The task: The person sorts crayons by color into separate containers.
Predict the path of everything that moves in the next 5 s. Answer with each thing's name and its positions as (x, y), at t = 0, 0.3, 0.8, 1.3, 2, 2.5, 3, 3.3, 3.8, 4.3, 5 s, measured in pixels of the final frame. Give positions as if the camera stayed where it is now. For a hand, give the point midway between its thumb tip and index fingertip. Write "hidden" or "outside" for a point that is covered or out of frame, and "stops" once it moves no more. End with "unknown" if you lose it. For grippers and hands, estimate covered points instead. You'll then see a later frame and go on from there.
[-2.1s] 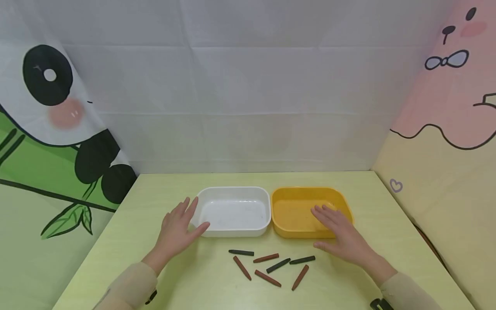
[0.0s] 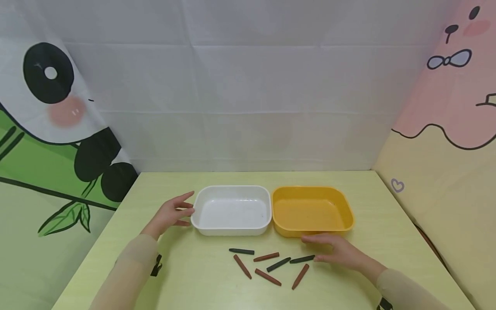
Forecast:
black crayon: (303, 259) (303, 259) (303, 259) (302, 260) (302, 258) (301, 254) (299, 248) (297, 238) (286, 221) (267, 212) (244, 206)
right hand: (300, 248) (298, 252) (296, 255) (294, 257) (296, 256) (296, 253) (294, 246) (293, 238) (281, 222) (263, 212) (240, 207)

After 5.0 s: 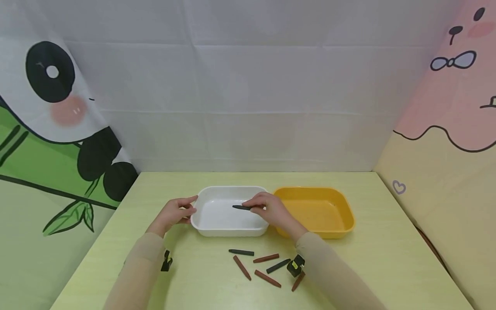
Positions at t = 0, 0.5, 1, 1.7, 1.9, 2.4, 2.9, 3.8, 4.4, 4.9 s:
black crayon: (244, 208) (235, 210) (237, 221) stops
right hand: (240, 208) (231, 209) (229, 206) (248, 214) (254, 221) (265, 237) (275, 250) (273, 264) stops

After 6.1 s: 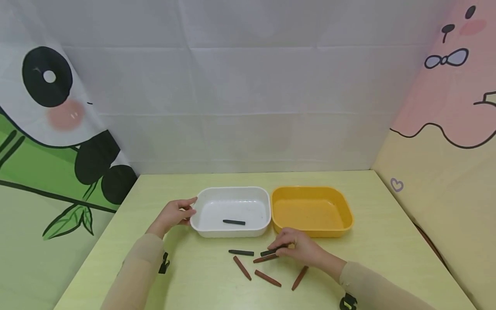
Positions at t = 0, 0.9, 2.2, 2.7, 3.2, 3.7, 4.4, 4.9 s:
black crayon: (273, 251) (265, 224) (247, 197) (241, 198) (242, 204) (244, 213) stops
right hand: (265, 250) (258, 223) (240, 197) (234, 197) (235, 196) (235, 196) (238, 209) (238, 228)

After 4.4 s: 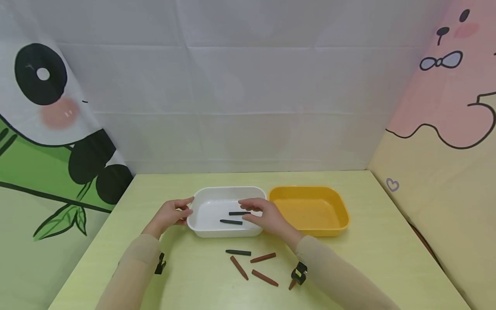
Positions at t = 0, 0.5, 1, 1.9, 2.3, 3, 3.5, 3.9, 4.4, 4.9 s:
black crayon: (239, 252) (239, 252) (239, 252) (239, 252) (239, 252) (238, 252) (236, 249) (236, 244) (245, 223) (244, 207)
right hand: (234, 209) (234, 228) (231, 242) (231, 249) (231, 249) (232, 251) (231, 248) (233, 242) (240, 222) (240, 206)

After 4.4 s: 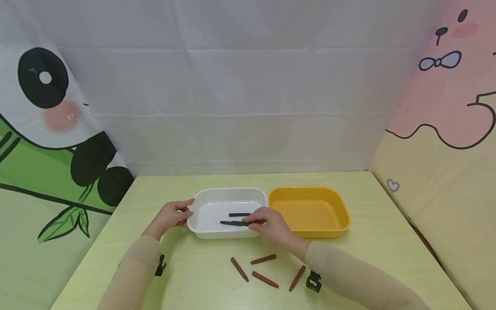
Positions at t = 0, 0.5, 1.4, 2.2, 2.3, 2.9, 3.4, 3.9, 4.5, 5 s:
black crayon: (244, 224) (244, 208) (239, 194) (244, 209) stops
right hand: (239, 223) (239, 207) (235, 194) (234, 194) (235, 195) (251, 203) (274, 203) (295, 202) (328, 194) (339, 196)

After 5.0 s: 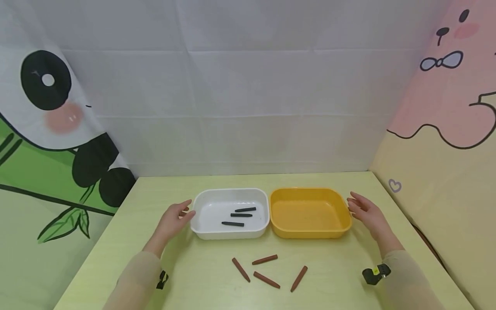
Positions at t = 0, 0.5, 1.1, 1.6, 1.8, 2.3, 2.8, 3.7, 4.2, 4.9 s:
brown crayon: (241, 270) (241, 270) (241, 270) (241, 270) (241, 270) (241, 270) (243, 270) (245, 268) (267, 258) (293, 234)
left hand: (186, 206) (193, 217) (216, 237) (228, 250) (232, 254) (237, 263) (237, 266) (239, 267) (261, 258) (286, 235)

